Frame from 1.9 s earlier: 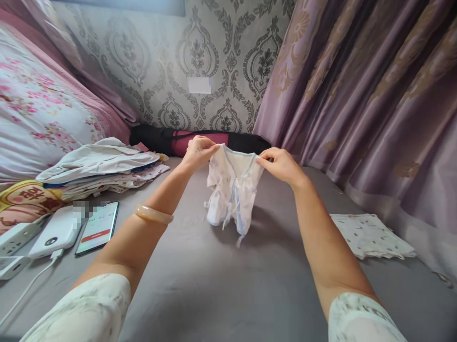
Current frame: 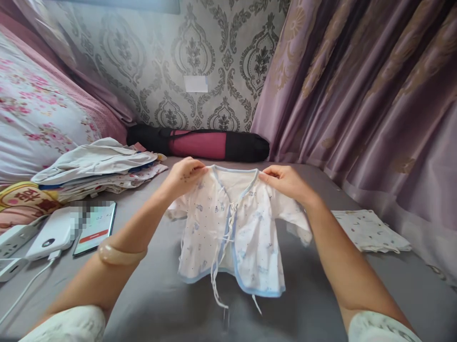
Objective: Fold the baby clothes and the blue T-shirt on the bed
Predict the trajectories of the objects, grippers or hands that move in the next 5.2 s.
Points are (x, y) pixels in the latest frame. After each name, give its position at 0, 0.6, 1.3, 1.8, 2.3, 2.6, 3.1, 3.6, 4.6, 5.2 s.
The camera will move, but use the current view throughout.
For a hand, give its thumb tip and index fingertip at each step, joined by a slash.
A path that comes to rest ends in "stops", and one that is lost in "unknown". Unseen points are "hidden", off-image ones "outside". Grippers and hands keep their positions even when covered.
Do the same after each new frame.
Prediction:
white baby shirt with blue trim: (231, 228) (228, 222) (226, 209) (225, 206) stops
left hand: (208, 171)/(207, 174) (213, 187)/(211, 190) (212, 178)/(209, 181) (215, 180)/(213, 178) (235, 210)/(233, 206) (235, 215)/(233, 210) (236, 217)/(233, 209) (237, 214)/(234, 209) (230, 197)/(231, 199) (182, 189)/(180, 189)
right hand: (259, 176)/(260, 180) (246, 191)/(246, 193) (241, 183)/(242, 184) unknown

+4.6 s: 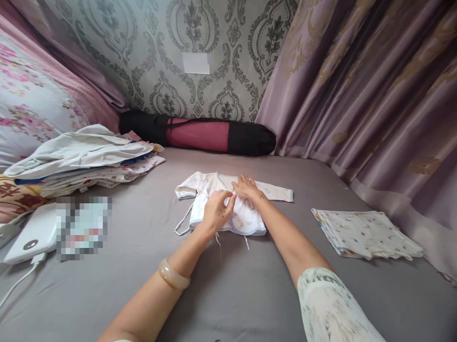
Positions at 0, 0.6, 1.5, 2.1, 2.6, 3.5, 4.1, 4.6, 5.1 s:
left hand: (234, 196)/(234, 199) (181, 185)/(179, 184) (168, 182)/(175, 178) (170, 179)/(164, 183) (167, 174)/(165, 174) (203, 219)/(197, 209) (187, 224)/(193, 209) (226, 221)/(223, 222) (216, 213)/(216, 215)
right hand: (231, 182)/(237, 176) (207, 183)/(210, 176) (208, 183)/(210, 176) (208, 184)/(210, 176) (208, 184)/(212, 175) (233, 201)/(229, 200) (233, 219)/(230, 214) (232, 207)/(231, 203) (231, 197)/(235, 195)

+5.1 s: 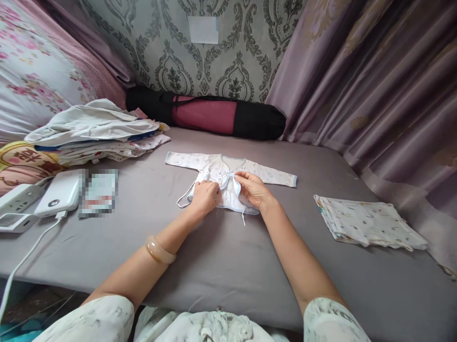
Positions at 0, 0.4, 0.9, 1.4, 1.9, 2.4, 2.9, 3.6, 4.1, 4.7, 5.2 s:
left hand: (217, 191)/(218, 194) (227, 184)/(228, 188) (232, 200)/(230, 203) (219, 196)/(221, 202) (223, 163)/(229, 163) (225, 162)/(229, 163) (228, 165)/(229, 163) (230, 169)/(227, 172) (232, 174)/(226, 176) (228, 182)/(224, 184) (223, 195)/(224, 181)
right hand: (232, 176)/(236, 175) (237, 172)/(241, 170) (229, 178)/(232, 176) (223, 195)/(220, 195) (238, 168)/(233, 166) (239, 167)/(235, 167) (238, 166)/(235, 165) (227, 183)/(231, 173) (237, 185)/(233, 189) (238, 168)/(243, 161) (236, 207)/(232, 194)

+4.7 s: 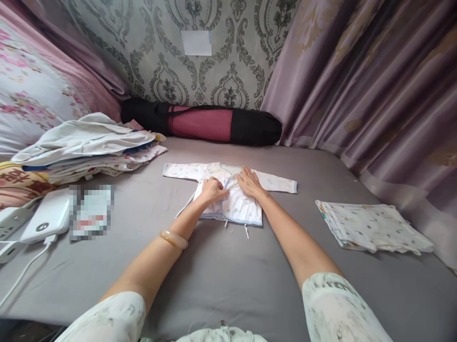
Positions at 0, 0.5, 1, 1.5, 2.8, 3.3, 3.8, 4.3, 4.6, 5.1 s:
left hand: (228, 192)/(223, 194) (223, 206)/(224, 192) (209, 209)/(207, 201) (187, 206)/(181, 212) (201, 198)/(195, 203) (199, 209)/(188, 216) (197, 213)/(195, 211) (193, 184)/(193, 183) (175, 169)/(171, 166) (172, 168)/(170, 170)
right hand: (237, 177)/(242, 169) (238, 219)/(233, 205) (259, 218)/(250, 219) (259, 220)/(262, 227) (259, 219)/(262, 227) (262, 221)/(263, 230) (262, 223)/(267, 231) (252, 206)/(252, 199) (233, 211)/(235, 196) (227, 187)/(233, 177)

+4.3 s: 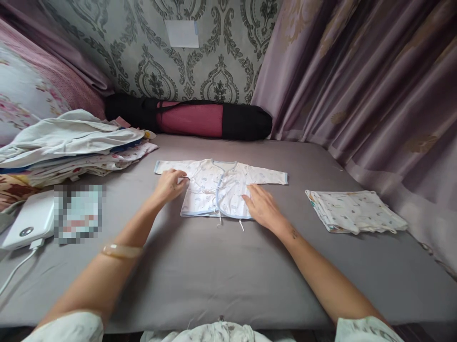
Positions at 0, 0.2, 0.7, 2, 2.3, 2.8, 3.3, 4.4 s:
left hand: (186, 180)/(186, 179) (167, 166)/(162, 163) (164, 165)/(162, 167) (207, 179)/(210, 176) (213, 183)/(212, 174) (206, 178)/(209, 172) (204, 181)/(210, 178) (230, 186)/(228, 174)
right hand: (245, 198)/(246, 191) (227, 204)/(229, 190) (220, 181)/(226, 172) (212, 161)/(214, 163) (211, 160)/(213, 160) (230, 155)/(228, 157) (222, 176)/(231, 168) (237, 181)/(239, 171)

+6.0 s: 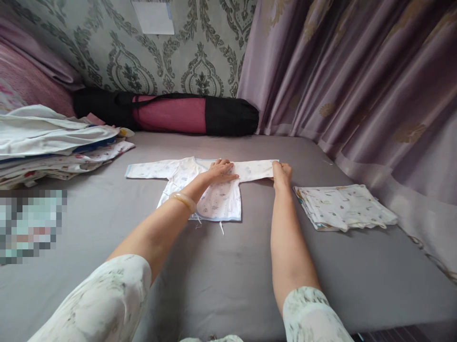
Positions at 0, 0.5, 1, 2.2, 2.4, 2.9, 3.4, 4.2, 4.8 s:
left hand: (238, 177)/(234, 168) (239, 181)/(236, 165) (231, 177)/(229, 163) (192, 181)/(196, 176) (192, 181)/(196, 179) (192, 182)/(196, 179) (193, 182)/(198, 178) (193, 181)/(199, 179) (181, 172)/(186, 174)
right hand: (273, 163)/(269, 164) (265, 154)/(263, 152) (247, 156)/(245, 155) (216, 161)/(220, 156) (208, 164)/(212, 157) (206, 160)/(214, 156) (221, 171)/(232, 163) (201, 173)/(205, 163) (189, 171)/(197, 163)

